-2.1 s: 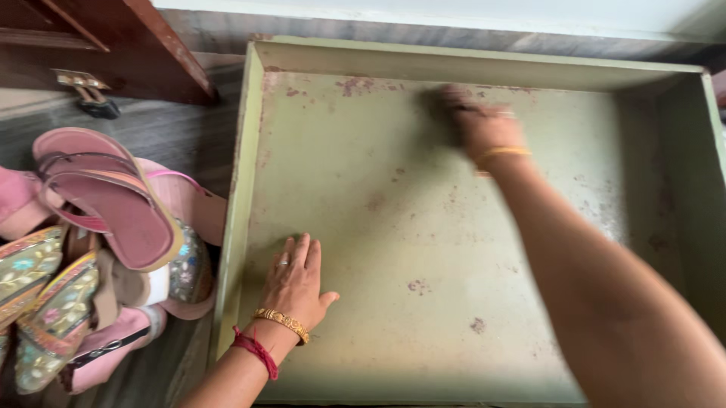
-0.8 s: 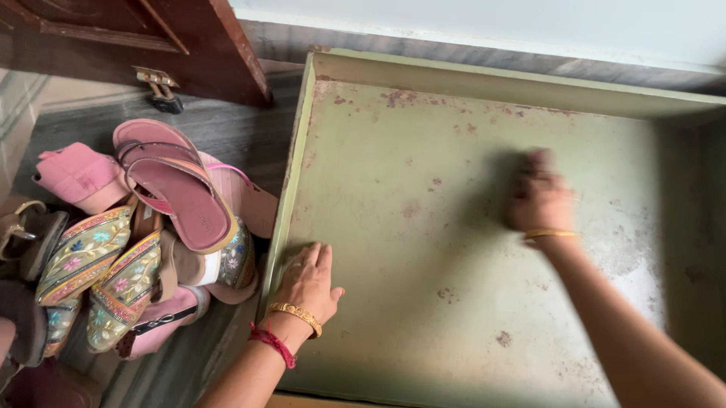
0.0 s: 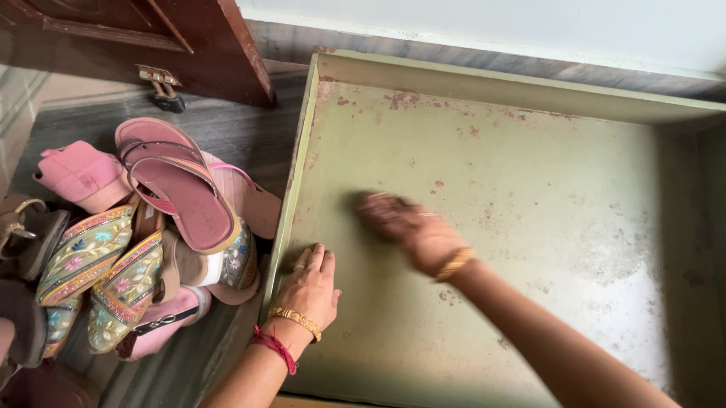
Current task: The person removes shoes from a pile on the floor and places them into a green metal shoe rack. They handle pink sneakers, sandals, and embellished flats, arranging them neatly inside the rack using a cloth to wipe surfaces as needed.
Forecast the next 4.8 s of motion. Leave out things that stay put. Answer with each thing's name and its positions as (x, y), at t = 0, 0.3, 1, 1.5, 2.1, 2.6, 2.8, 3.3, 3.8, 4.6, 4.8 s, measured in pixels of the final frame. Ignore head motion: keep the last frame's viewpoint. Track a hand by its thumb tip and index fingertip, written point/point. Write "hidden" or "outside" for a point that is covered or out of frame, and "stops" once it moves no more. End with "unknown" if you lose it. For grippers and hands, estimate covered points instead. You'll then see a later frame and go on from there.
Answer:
brown patterned cloth: (383, 212) (586, 247) (242, 361) (250, 392) (238, 361) (260, 382) (274, 366) (456, 285) (411, 301) (522, 301) (522, 310)
pink lace-up sneaker: hidden hidden outside outside outside outside outside outside outside (365, 101) (354, 116)
left hand: (335, 292)/(327, 253) (342, 293)/(327, 255) outside/(53, 380) outside/(160, 384) outside/(161, 389) outside (35, 374)/outside outside outside (357, 171)/(369, 159) (356, 168)/(360, 155)
right hand: (407, 230)/(371, 205) (580, 281)/(579, 254) (240, 379)/(229, 305) (225, 361)/(213, 338) (227, 356)/(215, 321) (256, 384)/(238, 339) (277, 370)/(269, 343) (463, 250)/(457, 240) (416, 283)/(392, 269) (529, 287)/(518, 265) (529, 293)/(516, 274)

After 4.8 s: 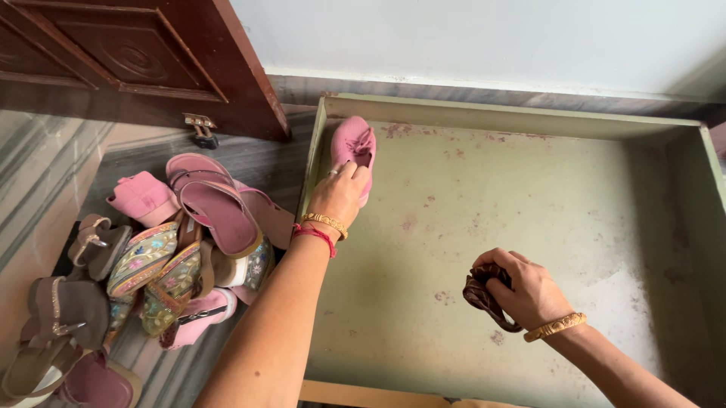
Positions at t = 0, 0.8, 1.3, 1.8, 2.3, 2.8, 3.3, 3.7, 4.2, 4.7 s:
brown patterned cloth: (488, 292) (483, 297) (464, 306) (460, 308) (460, 309) (470, 296) (484, 277) (472, 273) (419, 258) (431, 231)
pink lace-up sneaker: (353, 153) (348, 170) stops
pink lace-up sneaker: (144, 197) (144, 197) (142, 201) (159, 212) (249, 195) (360, 221) (420, 240) (409, 253) (410, 277) (414, 270)
left hand: (357, 191)/(359, 181) (327, 193)/(323, 184) (182, 206)/(114, 178) (157, 204)/(136, 200) (255, 208)/(243, 213) (399, 275)/(396, 268) (431, 292)/(435, 295) (403, 320)/(414, 316) (400, 293)/(382, 275) (390, 289)/(386, 275)
right hand: (491, 278)/(482, 265) (482, 286)/(475, 271) (462, 292)/(457, 280) (457, 296)/(451, 284) (458, 298)/(452, 287) (466, 281)/(458, 272) (485, 268)/(480, 254) (475, 266)/(475, 236) (419, 241)/(416, 226) (443, 244)/(429, 219)

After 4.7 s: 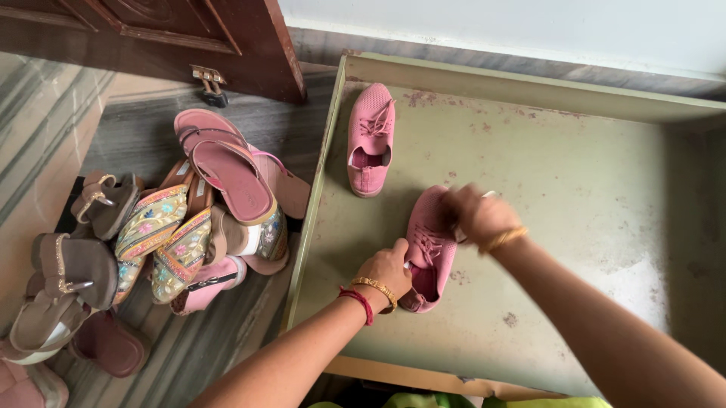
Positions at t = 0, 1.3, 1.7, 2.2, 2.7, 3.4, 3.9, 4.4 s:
brown patterned cloth: (451, 210) (445, 257) (466, 237) (440, 246) (384, 210) (398, 226) (401, 279) (442, 261)
pink lace-up sneaker: (429, 249) (425, 241) (427, 244) (434, 235) (424, 236) (425, 237) (431, 234) (431, 234)
left hand: (404, 269)/(400, 253) (417, 305)/(417, 290) (416, 308)/(416, 292) (421, 273)/(412, 244) (378, 201)/(372, 188) (385, 219)/(378, 209) (385, 275)/(380, 261) (425, 266)/(426, 248)
right hand: (464, 224)/(450, 197) (456, 249)/(455, 233) (470, 242)/(475, 227) (448, 250)/(448, 225) (419, 288)/(415, 249) (419, 290)/(419, 259) (433, 283)/(421, 251) (435, 255)/(427, 244)

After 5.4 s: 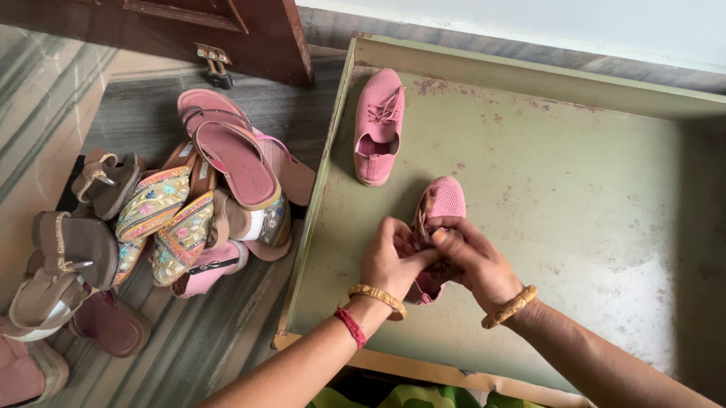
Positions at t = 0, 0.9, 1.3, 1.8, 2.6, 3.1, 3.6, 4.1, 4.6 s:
brown patterned cloth: (429, 244) (444, 184) (463, 198) (490, 247) (482, 234) (419, 208) (415, 206) (422, 220) (400, 236)
pink lace-up sneaker: (439, 227) (433, 239) (433, 233) (440, 223) (420, 117) (416, 120) stops
left hand: (436, 250)/(408, 238) (427, 302)/(415, 266) (425, 301)/(416, 266) (414, 275)/(420, 271) (411, 171)/(409, 151) (398, 197)/(393, 180) (392, 196)/(385, 173) (390, 207)/(382, 178) (253, 168)/(229, 156)
right hand: (443, 238)/(431, 228) (446, 192)/(439, 178) (464, 198)/(461, 193) (487, 243)/(482, 233) (479, 232)/(475, 219) (425, 222)/(410, 181) (423, 218)/(408, 174) (424, 223)/(414, 194) (400, 237)/(388, 214)

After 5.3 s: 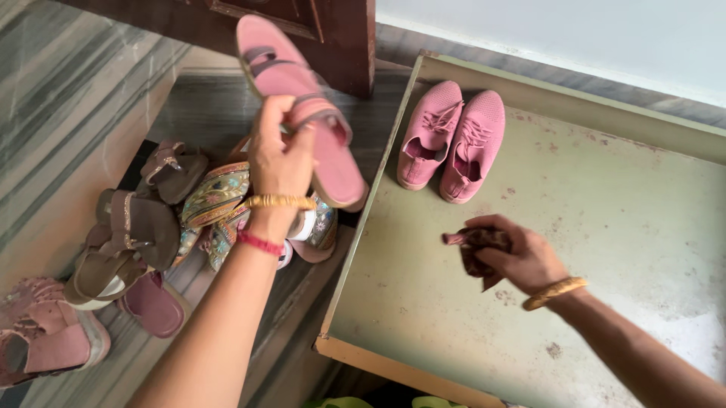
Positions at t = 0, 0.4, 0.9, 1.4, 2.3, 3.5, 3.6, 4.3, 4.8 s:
brown patterned cloth: (482, 250) (612, 273) (575, 297) (477, 239) (525, 257) (465, 277) (461, 281) (537, 318) (607, 342)
pink flat sandal with dark straps: (301, 111) (480, 235) (486, 256) (482, 255) (495, 258) (490, 263) (488, 263) (480, 268) (589, 182)
left hand: (310, 130)/(302, 115) (470, 243)/(484, 228) (466, 272)/(468, 243) (448, 297)/(453, 290) (454, 298)/(458, 286) (448, 287)/(451, 271) (435, 276)/(448, 261) (459, 268)/(470, 253) (556, 182)/(573, 171)
right hand: (478, 251)/(469, 225) (611, 271)/(602, 240) (577, 296)/(572, 272) (486, 237)/(483, 224) (528, 269)/(526, 253) (482, 297)/(473, 284) (463, 300)/(457, 287) (547, 321)/(529, 295) (611, 347)/(598, 318)

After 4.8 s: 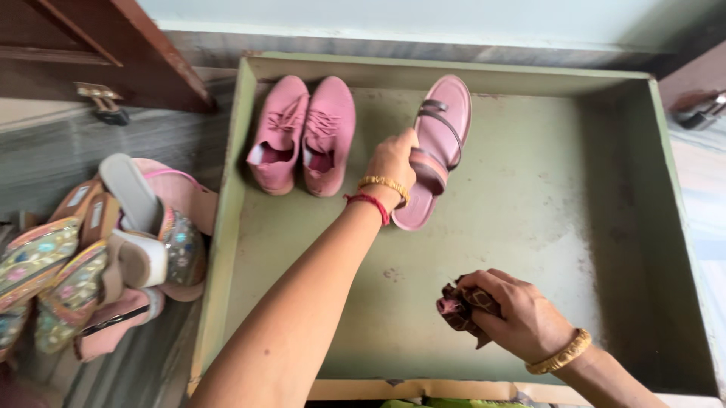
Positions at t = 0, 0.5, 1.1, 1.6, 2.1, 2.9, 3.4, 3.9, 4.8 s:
brown patterned cloth: (467, 308) (469, 311) (474, 277) (393, 279) (348, 273) (333, 278) (314, 283) (252, 310) (173, 362)
pink flat sandal with dark straps: (433, 151) (430, 144) (440, 166) stops
left hand: (405, 159)/(414, 145) (413, 155)/(419, 132) (421, 199)/(414, 184) (397, 285)/(387, 261) (353, 278)/(338, 255) (309, 289)/(293, 254) (262, 276)/(241, 264) (147, 329)/(127, 321) outside
right hand: (471, 312)/(457, 286) (477, 317)/(460, 290) (479, 281)/(464, 254) (411, 288)/(402, 243) (361, 265)/(346, 239) (342, 258)/(332, 238) (307, 272)/(294, 250) (241, 302)/(227, 277) (159, 351)/(148, 323)

